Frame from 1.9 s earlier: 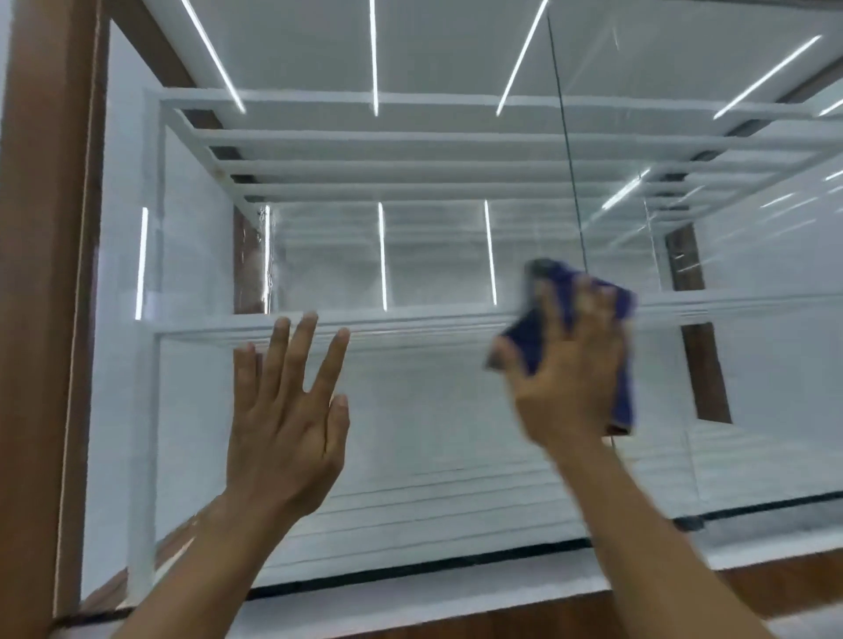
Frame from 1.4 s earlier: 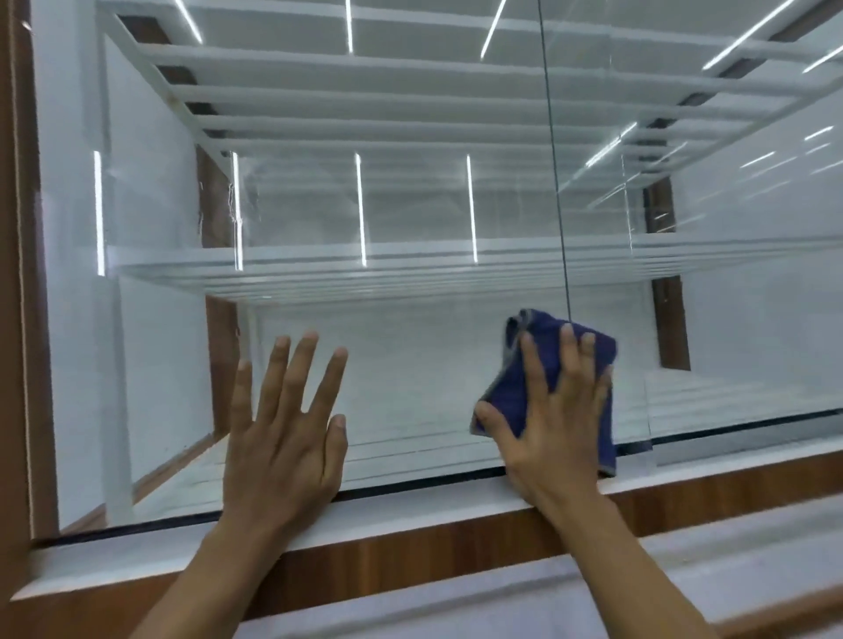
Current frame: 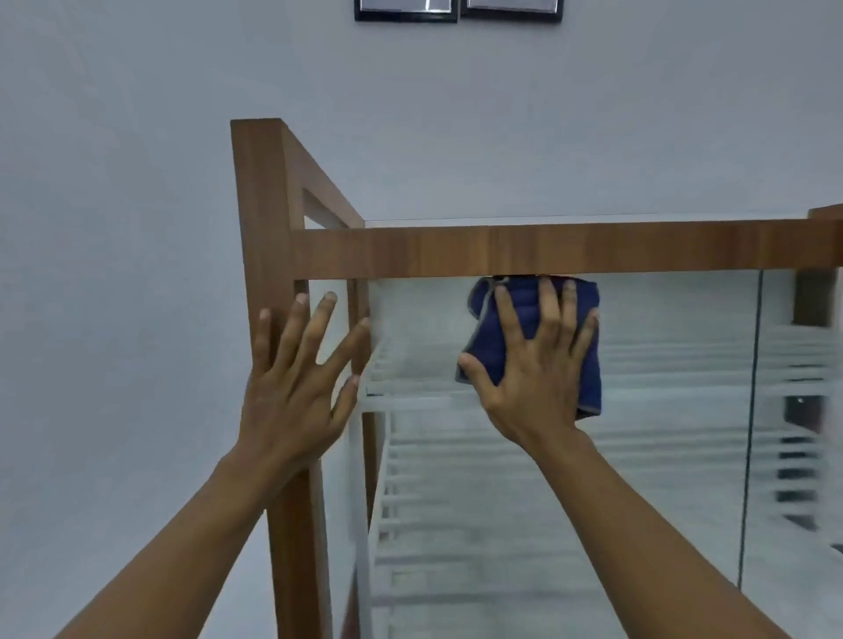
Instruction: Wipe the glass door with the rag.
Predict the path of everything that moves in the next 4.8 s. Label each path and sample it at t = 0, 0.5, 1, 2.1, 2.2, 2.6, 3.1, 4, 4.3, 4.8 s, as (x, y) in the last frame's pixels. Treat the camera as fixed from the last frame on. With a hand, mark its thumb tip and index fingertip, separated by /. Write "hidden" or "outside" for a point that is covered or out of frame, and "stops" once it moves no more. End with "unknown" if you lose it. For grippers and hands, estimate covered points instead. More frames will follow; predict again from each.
dark blue rag: (533, 340) (557, 380) (555, 382) outside outside outside outside (561, 571) (496, 417) (375, 342)
left hand: (356, 372)/(358, 314) (301, 399)/(290, 333) (312, 420)/(316, 366) outside/(320, 637) outside outside outside (367, 597)/(366, 543) (349, 443)/(347, 388) (303, 367)/(289, 294)
right hand: (464, 350)/(507, 284) (493, 369)/(554, 326) (491, 368)/(551, 328) outside/(351, 617) outside/(399, 624) outside outside (491, 558)/(551, 503) (434, 430)/(471, 363) (328, 350)/(345, 295)

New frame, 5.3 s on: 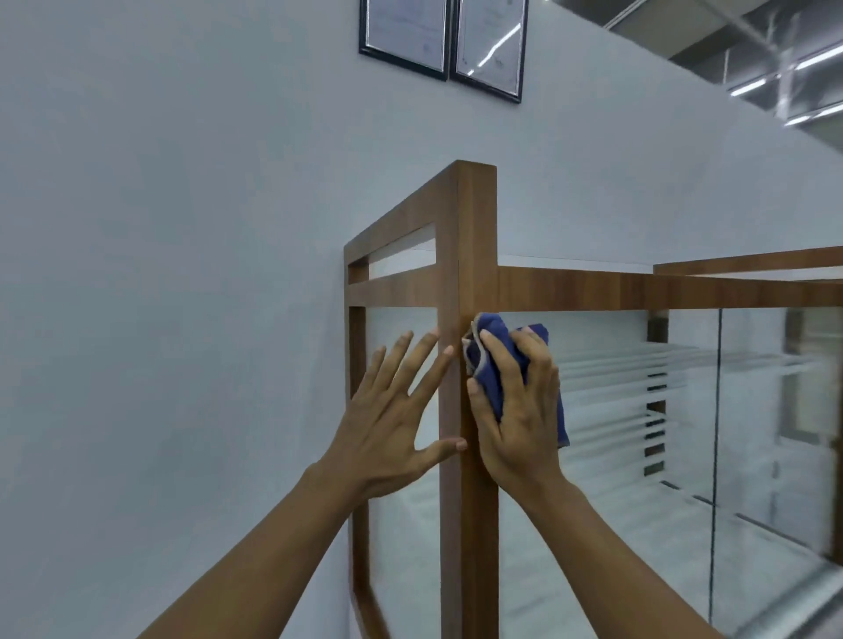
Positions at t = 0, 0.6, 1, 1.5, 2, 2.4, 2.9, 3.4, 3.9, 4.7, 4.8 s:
dark blue rag: (514, 374) (470, 363) (442, 385) (413, 357) (393, 349) (404, 365) (387, 367) (390, 394) (385, 471) (389, 603) (394, 628)
left hand: (467, 434)/(449, 346) (422, 383)/(420, 318) (411, 379)/(426, 325) (386, 354)/(396, 323) (384, 351)/(385, 318) (387, 359)/(388, 323) (381, 381)/(384, 346) (379, 393)/(381, 357) (376, 461)/(378, 428) (379, 596)/(381, 556) (381, 615)/(386, 573)
right hand: (473, 374)/(493, 332) (456, 361)/(433, 306) (428, 385)/(432, 339) (406, 352)/(407, 313) (389, 350)/(388, 316) (398, 360)/(412, 326) (384, 370)/(382, 336) (385, 400)/(385, 369) (381, 477)/(380, 447) (384, 594)/(382, 568) (392, 627)/(386, 597)

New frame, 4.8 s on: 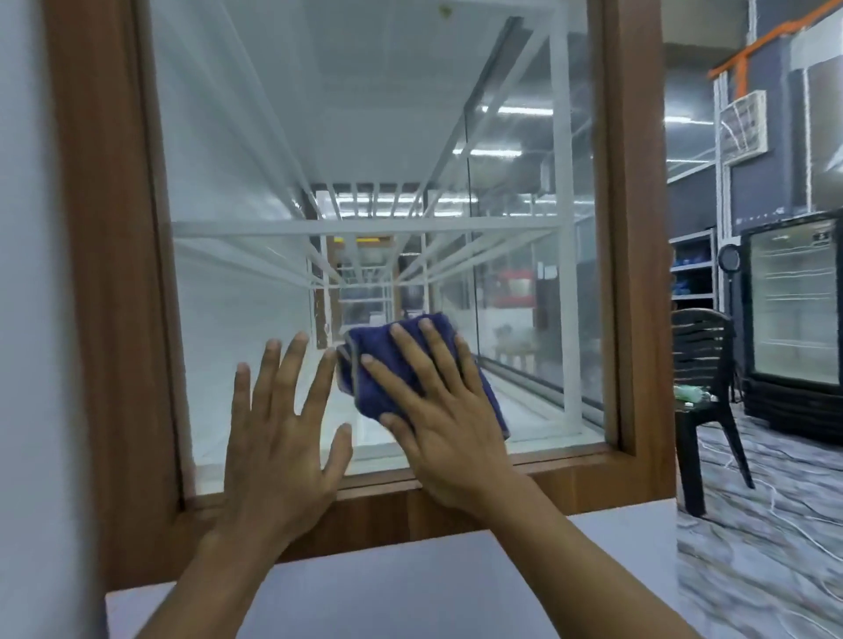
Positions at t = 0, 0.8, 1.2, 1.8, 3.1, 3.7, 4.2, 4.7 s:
dark blue rag: (419, 375) (274, 431) (264, 439) (336, 341) (425, 24) outside outside outside
left hand: (344, 422)/(324, 349) (175, 437)/(176, 368) (161, 441)/(164, 371) (169, 355)/(164, 289) (132, 11)/outside outside outside outside
right hand: (387, 406)/(379, 348) (225, 469)/(221, 394) (214, 480)/(219, 401) (275, 354)/(306, 281) (368, 11)/outside outside outside outside

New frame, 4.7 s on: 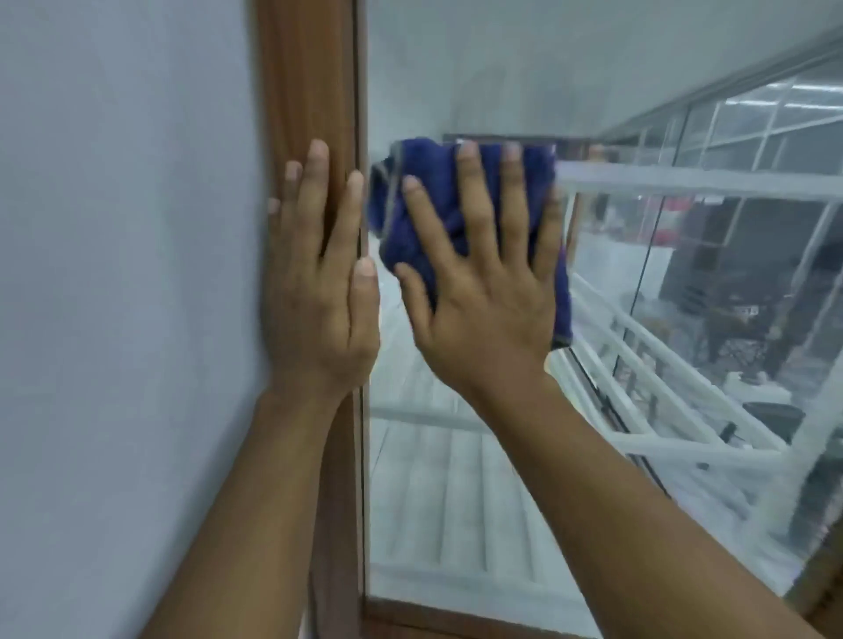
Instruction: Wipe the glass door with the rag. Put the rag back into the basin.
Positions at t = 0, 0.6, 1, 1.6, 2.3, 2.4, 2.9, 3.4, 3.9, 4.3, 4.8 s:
dark blue rag: (472, 235) (422, 501) (432, 605) (523, 573) (481, 592) (490, 592) outside hidden outside outside outside
left hand: (357, 249)/(345, 175) (366, 535)/(355, 474) (372, 616)/(367, 549) (422, 593)/(415, 526) (407, 616)/(404, 555) (427, 612)/(423, 554) outside outside outside outside outside
right hand: (404, 251)/(426, 174) (375, 508)/(388, 462) (418, 638)/(394, 585) (487, 587)/(488, 543) (472, 615)/(462, 592) (485, 608)/(481, 595) outside unknown

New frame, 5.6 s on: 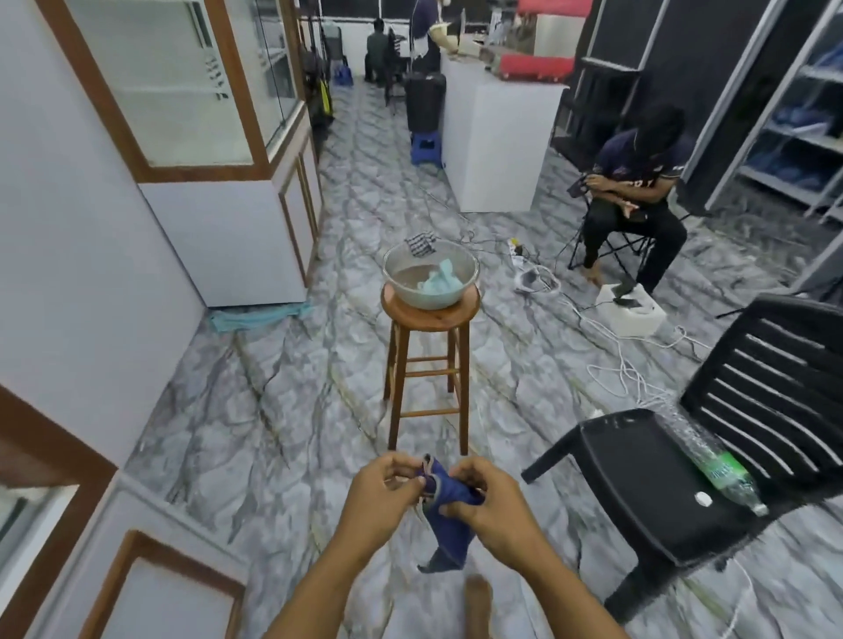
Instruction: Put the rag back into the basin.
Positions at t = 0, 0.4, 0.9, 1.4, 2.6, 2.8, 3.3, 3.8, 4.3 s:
dark blue rag: (447, 511) (439, 346) (415, 281) (427, 280) (427, 288) stops
left hand: (419, 484)/(420, 474) (418, 336)/(414, 324) (402, 275)/(410, 263) (405, 267)/(419, 272) (394, 274)/(408, 276) (393, 274)/(410, 273) (390, 275)/(412, 272) (409, 299)/(415, 292) (404, 299)/(418, 292)
right hand: (445, 515)/(450, 490) (444, 352)/(434, 338) (419, 279)/(423, 278) (437, 266)/(430, 260) (463, 286)/(454, 282) (462, 276)/(453, 272) (451, 270)/(438, 270) (445, 284)/(445, 287) (445, 285)/(442, 285)

